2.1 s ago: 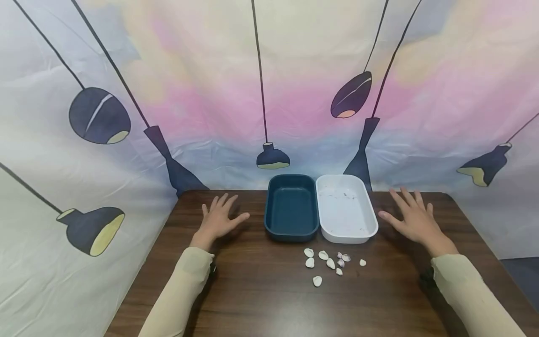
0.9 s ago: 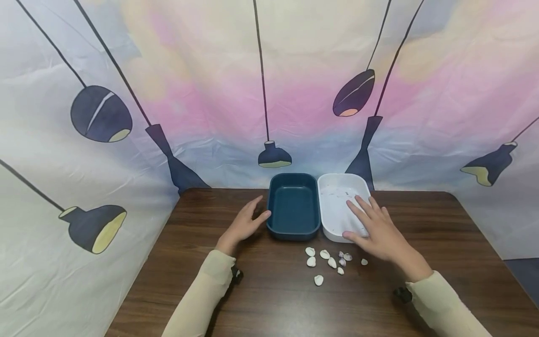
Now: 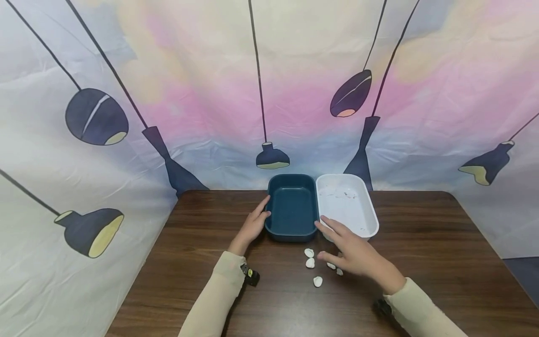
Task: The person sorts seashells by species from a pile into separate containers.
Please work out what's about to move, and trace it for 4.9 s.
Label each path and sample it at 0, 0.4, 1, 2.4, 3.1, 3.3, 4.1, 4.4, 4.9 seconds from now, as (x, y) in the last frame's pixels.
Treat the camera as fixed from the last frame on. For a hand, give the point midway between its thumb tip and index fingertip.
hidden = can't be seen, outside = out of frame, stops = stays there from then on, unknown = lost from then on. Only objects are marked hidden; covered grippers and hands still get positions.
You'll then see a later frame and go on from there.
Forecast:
white seashell: (318, 281) (318, 281) (318, 281) (311, 261) (310, 232) (305, 225) (297, 217) (295, 213) (291, 206)
right hand: (311, 241) (301, 261) (304, 283) (307, 260) (300, 237) (294, 229) (287, 222) (285, 221) (283, 218)

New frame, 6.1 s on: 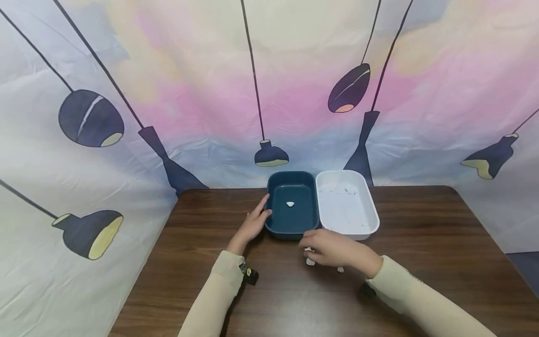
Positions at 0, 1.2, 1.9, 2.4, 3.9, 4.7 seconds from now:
white seashell: (310, 261) (310, 261) (305, 258) (304, 250) (301, 216) (300, 202)
right hand: (296, 254) (301, 266) (296, 263) (293, 254) (292, 223) (291, 222)

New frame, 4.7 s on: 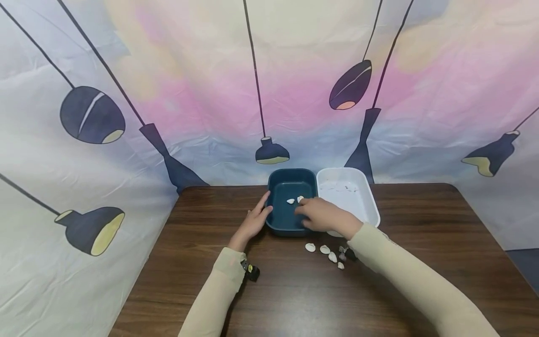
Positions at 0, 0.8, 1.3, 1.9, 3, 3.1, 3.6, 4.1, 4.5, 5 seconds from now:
white seashell: (311, 247) hidden hidden hidden (301, 248) (300, 246) (297, 235) (296, 223) (294, 221) (293, 219)
right hand: (292, 219) (293, 255) (299, 256) (299, 258) (293, 252) (293, 250) (289, 240) (286, 229) stops

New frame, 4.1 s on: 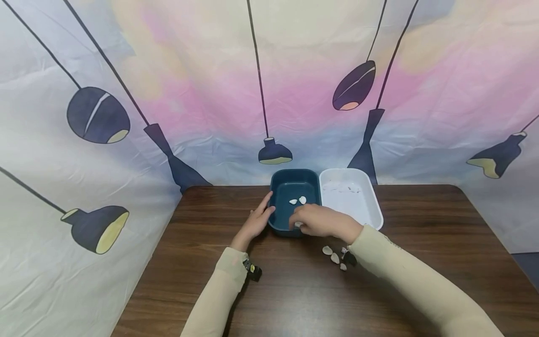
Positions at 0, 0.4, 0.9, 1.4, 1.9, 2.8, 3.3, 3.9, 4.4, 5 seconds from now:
white seashell: (298, 224) (296, 221) (295, 220) (287, 215) (280, 206) stops
white seashell: (328, 250) (328, 250) (328, 250) (328, 250) (328, 250) (328, 250) (328, 250) (323, 250) (319, 250) (306, 219)
right hand: (289, 229) (288, 228) (287, 226) (279, 219) (278, 215) (315, 247) (322, 255) (320, 256) (310, 255) (294, 222)

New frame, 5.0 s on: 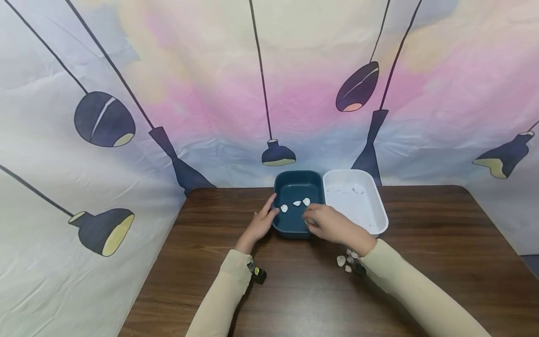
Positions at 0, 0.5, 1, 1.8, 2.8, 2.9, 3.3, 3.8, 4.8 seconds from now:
white seashell: (310, 221) (305, 216) (298, 215) stops
white seashell: (341, 261) (341, 261) (341, 261) (341, 261) (341, 261) (341, 261) (341, 261) (335, 264) (320, 248)
right hand: (298, 224) (293, 219) (288, 219) (294, 215) (324, 258) (326, 261) (330, 266) (326, 267) (313, 250)

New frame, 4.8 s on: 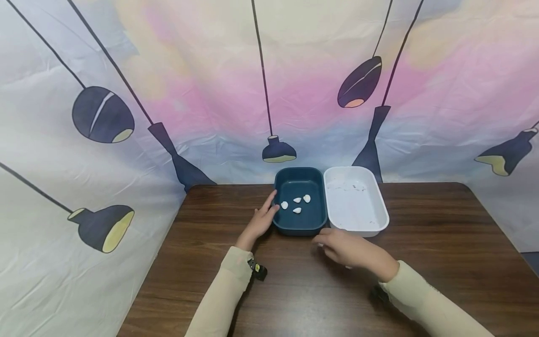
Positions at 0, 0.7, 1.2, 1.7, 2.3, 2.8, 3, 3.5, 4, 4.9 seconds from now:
white seashell: (321, 245) (316, 230) (313, 218) (309, 213) stops
right hand: (313, 247) (307, 234) (303, 221) (300, 217) (300, 212) (318, 218) (324, 225) (332, 239) (345, 253) (362, 259)

